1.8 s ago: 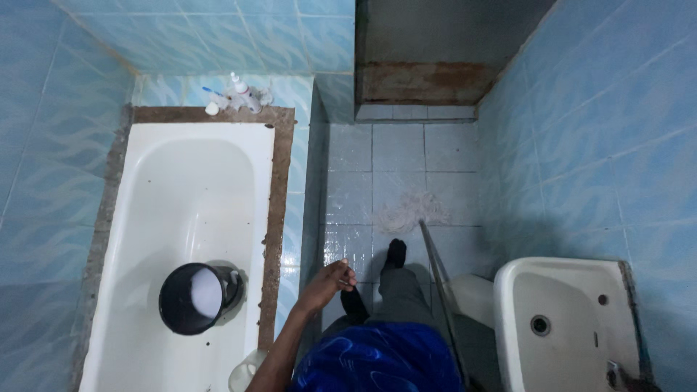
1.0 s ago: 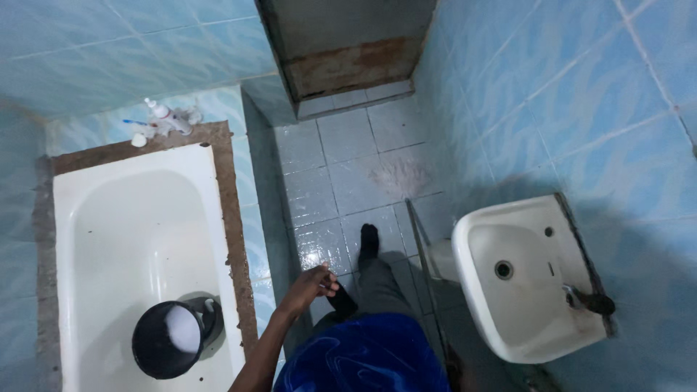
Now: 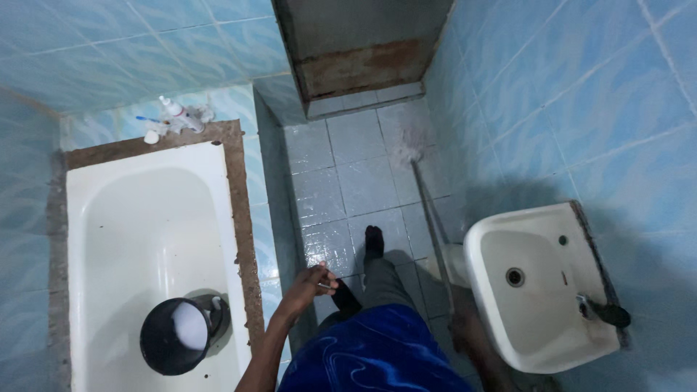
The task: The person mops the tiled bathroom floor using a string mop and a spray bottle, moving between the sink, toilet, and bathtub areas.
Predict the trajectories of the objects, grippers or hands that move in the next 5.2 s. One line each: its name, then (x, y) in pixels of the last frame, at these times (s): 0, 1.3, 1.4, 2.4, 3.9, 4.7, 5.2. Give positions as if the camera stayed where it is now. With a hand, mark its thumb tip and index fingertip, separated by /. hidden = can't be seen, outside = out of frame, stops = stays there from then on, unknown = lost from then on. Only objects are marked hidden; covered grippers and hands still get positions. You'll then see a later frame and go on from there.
string mop with long handle: (414, 162) (410, 169) (410, 194) (410, 134) (377, 163) (340, 145) (339, 167)
left hand: (323, 261)/(333, 278) (330, 249)/(339, 266) (335, 251)/(344, 268) (327, 246)/(339, 261) (330, 249)/(340, 267) (311, 251)/(325, 267) (318, 254)/(332, 267)
right hand: (452, 307)/(449, 306) (450, 312)/(448, 317) (454, 330)/(452, 336) (432, 246)/(434, 247) (434, 294)/(432, 296) (407, 230)/(403, 220) (435, 292)/(430, 274)

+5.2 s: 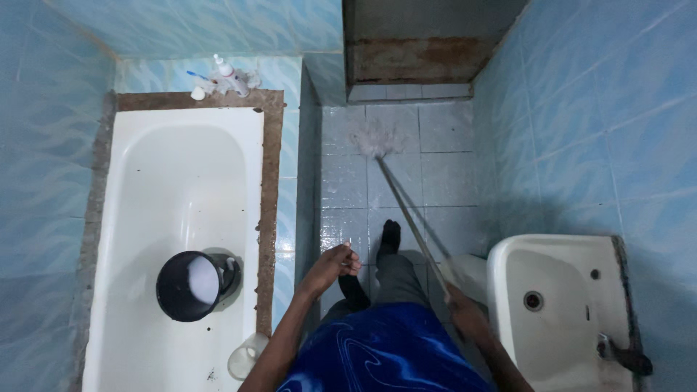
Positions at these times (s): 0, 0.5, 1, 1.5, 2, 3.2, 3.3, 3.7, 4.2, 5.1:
string mop with long handle: (379, 159) (376, 179) (347, 129) (375, 197) (344, 130) (462, 147) (466, 133) (468, 154) (473, 204) (447, 123)
left hand: (346, 242)/(357, 258) (342, 241)/(353, 257) (346, 241)/(357, 258) (345, 246)/(355, 262) (338, 237)/(348, 254) (376, 238)/(380, 254) (374, 236)/(378, 252) (376, 231)/(381, 246) (382, 231)/(385, 249) (356, 227)/(365, 243)
right hand: (454, 303)/(451, 284) (461, 294)/(458, 282) (401, 221)/(399, 206) (469, 334)/(469, 324) (397, 216)/(397, 208) (463, 261)/(460, 265) (466, 232)/(463, 245) (468, 287)/(470, 280) (465, 347)/(473, 333) (451, 205)/(450, 201)

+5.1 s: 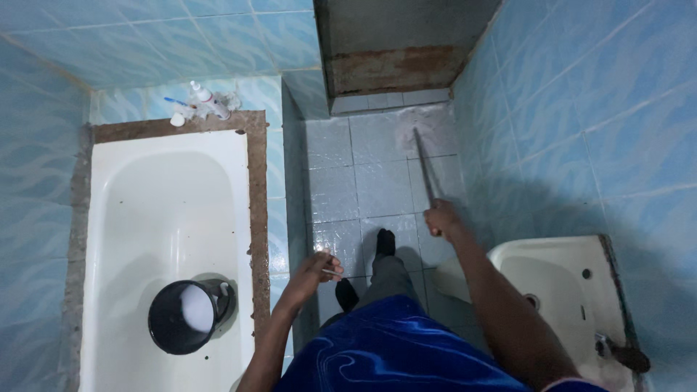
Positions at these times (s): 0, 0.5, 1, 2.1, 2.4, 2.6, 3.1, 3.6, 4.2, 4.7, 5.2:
string mop with long handle: (416, 133) (319, 147) (356, 182) (436, 150) (377, 142) (349, 137) (347, 77) (334, 77) (337, 105) (308, 71) (297, 72)
left hand: (325, 248)/(338, 263) (315, 259)/(330, 273) (330, 268)/(340, 283) (334, 261)/(344, 276) (325, 247)/(333, 260) (335, 222)/(340, 234) (380, 150)/(378, 154) (421, 97)/(414, 100) (397, 63)/(395, 69) (393, 18)/(391, 21) (353, 16)/(349, 28)
right hand: (428, 214)/(427, 210) (370, 229)/(369, 215) (437, 309)/(435, 301) (436, 244)/(439, 239) (405, 247)/(412, 229) (407, 234)/(406, 214) (434, 141)/(429, 130) (428, 79)/(433, 84) (404, 28)/(405, 32) outside outside

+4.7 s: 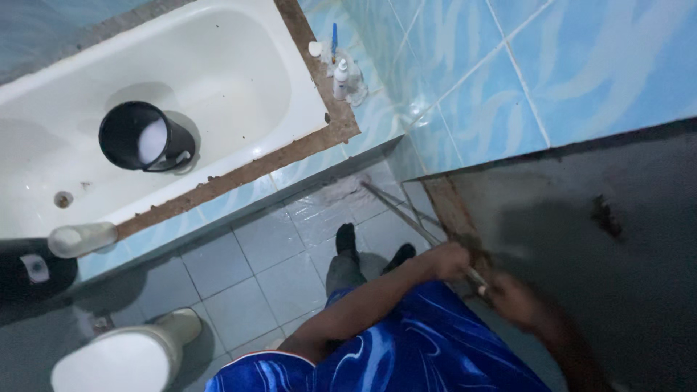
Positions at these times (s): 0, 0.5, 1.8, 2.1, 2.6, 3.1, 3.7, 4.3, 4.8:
string mop with long handle: (365, 185) (347, 180) (303, 204) (241, 231) (156, 285) (138, 327) (176, 337) outside (128, 307)
left hand: (461, 273)/(459, 268) (450, 223)/(438, 219) (391, 226)/(385, 225) (335, 232)/(331, 231) (259, 252)/(254, 254) (236, 225)/(231, 228) (219, 263)/(219, 263) (200, 296)/(192, 298) (178, 249)/(181, 248)
right hand: (479, 285)/(472, 274) (455, 228)/(450, 225) (401, 231)/(402, 224) (337, 242)/(340, 234) (257, 260)/(242, 255) (220, 225)/(208, 231) (208, 265)/(206, 269) (184, 307)/(179, 313) (179, 265)/(179, 260)

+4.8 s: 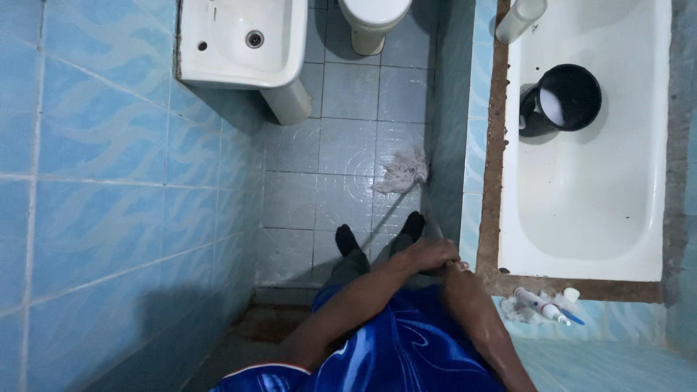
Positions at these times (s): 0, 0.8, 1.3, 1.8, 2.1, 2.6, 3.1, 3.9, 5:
string mop with long handle: (418, 180) (281, 195) (413, 256) (379, 246) (279, 205) (290, 188) (358, 180) (401, 178) (415, 166)
left hand: (459, 264)/(457, 261) (370, 255)/(365, 254) (501, 340)/(510, 330) (436, 309)/(438, 308) (340, 271)/(338, 267) (296, 267)/(290, 251) (319, 255)/(312, 241) (362, 250)/(353, 234) (384, 245)/(376, 230)
right hand: (454, 281)/(455, 273) (377, 275)/(374, 268) (523, 374)/(516, 356) (446, 339)/(444, 331) (348, 285)/(345, 267) (430, 294)/(428, 285) (445, 285)/(440, 290) (504, 300)/(500, 290) (503, 291)/(500, 283)

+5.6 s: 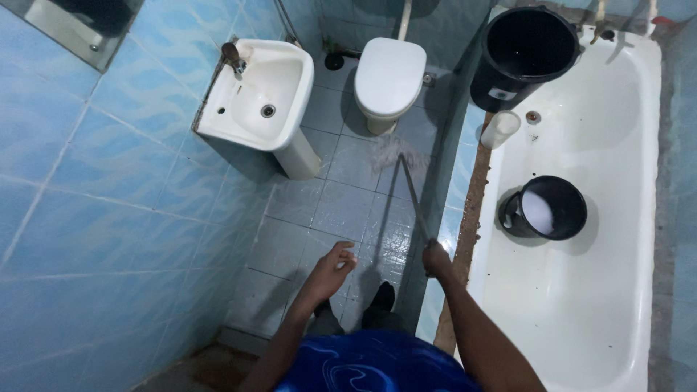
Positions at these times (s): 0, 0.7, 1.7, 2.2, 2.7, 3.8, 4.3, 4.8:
string mop with long handle: (402, 158) (395, 217) (354, 229) (340, 139) (329, 171) (317, 160) (311, 176) (295, 93)
left hand: (354, 259)/(352, 244) (335, 274)/(334, 264) (303, 265)/(308, 259) (300, 244)/(304, 238) (307, 255)/(311, 250) (296, 257)/(298, 256) (275, 243)/(278, 242) (298, 224)/(299, 223)
right hand: (426, 245)/(424, 243) (437, 328)/(433, 322) (435, 358)/(439, 339) (375, 221)/(377, 217) (405, 310)/(405, 318) (381, 280)/(381, 267) (380, 293)/(384, 284) (337, 156)/(338, 160)

